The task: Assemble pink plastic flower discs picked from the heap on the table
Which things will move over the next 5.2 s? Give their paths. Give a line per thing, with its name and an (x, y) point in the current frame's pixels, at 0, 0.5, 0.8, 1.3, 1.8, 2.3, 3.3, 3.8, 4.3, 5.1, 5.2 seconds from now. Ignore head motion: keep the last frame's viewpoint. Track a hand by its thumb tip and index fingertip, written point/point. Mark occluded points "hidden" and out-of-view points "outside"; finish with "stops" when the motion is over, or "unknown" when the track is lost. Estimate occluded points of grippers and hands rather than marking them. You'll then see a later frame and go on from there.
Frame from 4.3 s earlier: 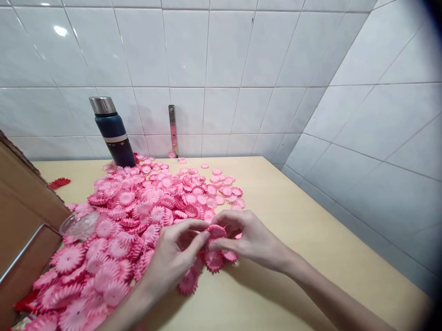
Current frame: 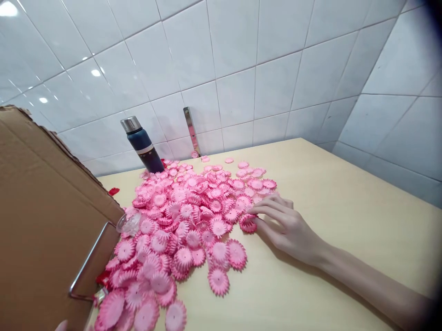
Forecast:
stack of pink flower discs: hidden hidden hidden (251, 218) (254, 228) (250, 228) (245, 227) (254, 230) (294, 184) (274, 215) (276, 213)
right hand: (258, 219)/(249, 216) (258, 209)/(254, 204) (260, 195)/(256, 195) (256, 214)/(255, 207) (260, 235)/(257, 233) (257, 231)/(255, 234) (258, 232)/(265, 226) (269, 234)/(245, 226) (293, 187)/(293, 191) (268, 223)/(278, 231) (269, 221)/(277, 228)

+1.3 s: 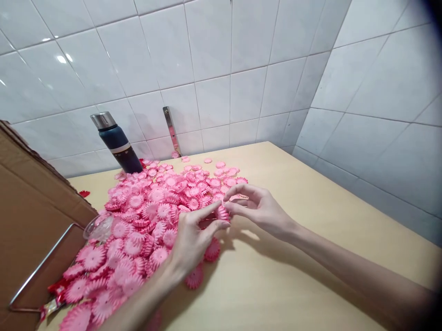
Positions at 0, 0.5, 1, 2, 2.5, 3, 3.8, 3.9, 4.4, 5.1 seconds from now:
stack of pink flower discs: (222, 212) (224, 221) (221, 222) (217, 222) (225, 223) (257, 180) (241, 209) (243, 207) (245, 213) (246, 204)
left hand: (228, 218)/(227, 199) (226, 232)/(225, 216) (225, 233)/(216, 228) (217, 223)/(211, 212) (218, 224)/(224, 221) (206, 213)/(208, 209) (248, 211)/(241, 215) (249, 216)/(240, 215) (248, 217)/(239, 220) (213, 197)/(207, 197)
right hand: (226, 208)/(226, 202) (229, 227)/(227, 226) (226, 224)/(225, 227) (229, 225)/(234, 219) (237, 226)/(217, 220) (255, 183)/(256, 186) (236, 216)/(246, 223) (237, 214)/(244, 220) (238, 208)/(247, 201) (243, 204)/(244, 199)

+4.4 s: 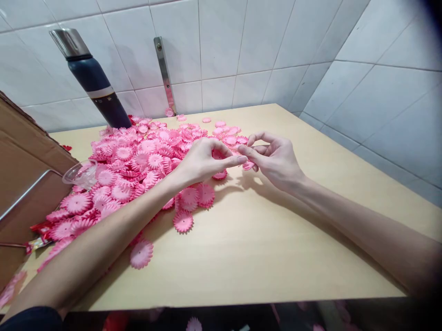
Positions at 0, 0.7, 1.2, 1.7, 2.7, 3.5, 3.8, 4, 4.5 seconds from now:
stack of pink flower discs: (244, 158) (248, 148) (247, 147) (254, 148) (238, 150) (244, 155) (251, 161) (251, 164) (256, 143)
left hand: (249, 160)/(237, 167) (211, 135)/(203, 139) (217, 145)/(219, 136) (219, 145)/(215, 146) (247, 161)/(243, 156) (246, 154)/(242, 150) (253, 158)/(249, 153) (251, 158)/(245, 156) (217, 144)/(206, 128)
right hand: (239, 151)/(247, 148) (245, 146)/(245, 144) (241, 142)/(250, 138) (247, 138)/(251, 146) (235, 150)/(236, 143) (241, 158)/(248, 147) (243, 147)/(249, 143) (243, 149)/(251, 149) (251, 145)/(256, 135)

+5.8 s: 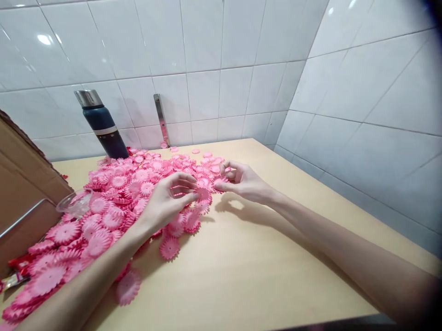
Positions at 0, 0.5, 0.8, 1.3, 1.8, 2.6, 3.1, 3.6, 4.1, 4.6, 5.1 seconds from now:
stack of pink flower discs: (220, 186) (229, 197) (225, 203) (230, 185) (221, 173) (215, 168) (213, 170) (208, 158) (212, 147) (196, 161) (204, 169)
left hand: (205, 194)/(199, 185) (198, 188)/(196, 194) (201, 187)/(183, 210) (205, 193)/(205, 193) (199, 157)/(189, 175) (192, 160)/(186, 171) (198, 167)/(196, 160) (196, 168)/(189, 161) (193, 166)/(193, 163) (194, 155)/(195, 160) (202, 165)/(200, 166)
right hand: (215, 186)/(220, 177) (210, 182)/(217, 190) (207, 197)/(208, 190) (219, 169)/(224, 178) (211, 168)/(215, 173) (203, 164)/(205, 170) (201, 168)/(203, 174) (202, 163)/(197, 160) (206, 143)/(207, 146) (190, 167)/(190, 158) (192, 156)/(195, 160)

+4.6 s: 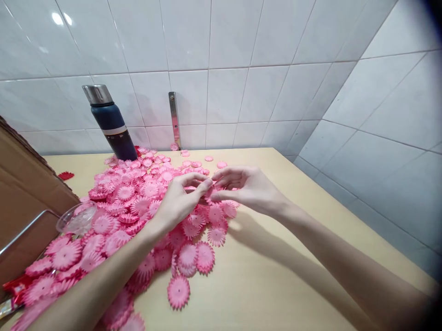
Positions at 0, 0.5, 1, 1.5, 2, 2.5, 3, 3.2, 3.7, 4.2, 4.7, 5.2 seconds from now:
stack of pink flower discs: (220, 191) (229, 202) (231, 188) (227, 199) (230, 194) (228, 200) (236, 199) (230, 196) (227, 199) (228, 196) (229, 194) (232, 196)
left hand: (218, 183)/(216, 184) (227, 198)/(223, 195) (191, 187)/(197, 172) (226, 196)/(222, 192) (211, 187)/(205, 181) (229, 200)/(225, 194) (205, 183)/(201, 178) (223, 190)/(220, 187) (226, 193)/(221, 196) (220, 188)/(217, 186) (217, 186)/(215, 193) (226, 191)/(222, 188)
right hand: (213, 202)/(212, 184) (215, 185)/(216, 185) (226, 194)/(227, 186) (216, 189)/(224, 183) (227, 203)/(225, 192) (218, 195)/(230, 186) (230, 210)/(233, 197) (225, 204)/(231, 187) (218, 201)/(233, 192) (222, 199)/(226, 186) (222, 197)/(233, 187) (227, 198)/(230, 184)

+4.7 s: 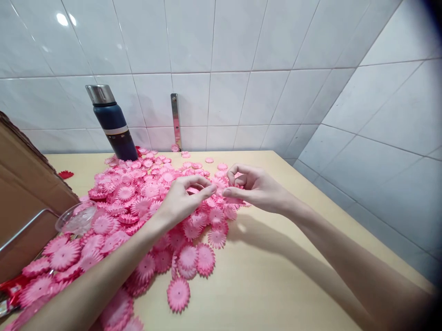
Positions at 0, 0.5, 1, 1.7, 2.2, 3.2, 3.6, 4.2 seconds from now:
stack of pink flower discs: (231, 196) (233, 198) (246, 208) (241, 221) (242, 234) (242, 237) (241, 224) (241, 230)
left hand: (219, 188)/(216, 194) (227, 193)/(223, 189) (235, 201)/(228, 202) (247, 226)/(238, 221) (242, 231)/(232, 229) (242, 235)/(237, 233) (207, 188)/(203, 189) (243, 235)/(232, 232)
right hand: (224, 198)/(234, 189) (229, 200)/(231, 186) (238, 200)/(251, 193) (232, 224)/(240, 211) (230, 219)/(242, 220) (233, 221)/(240, 222) (232, 221)/(239, 218) (234, 221)/(241, 216)

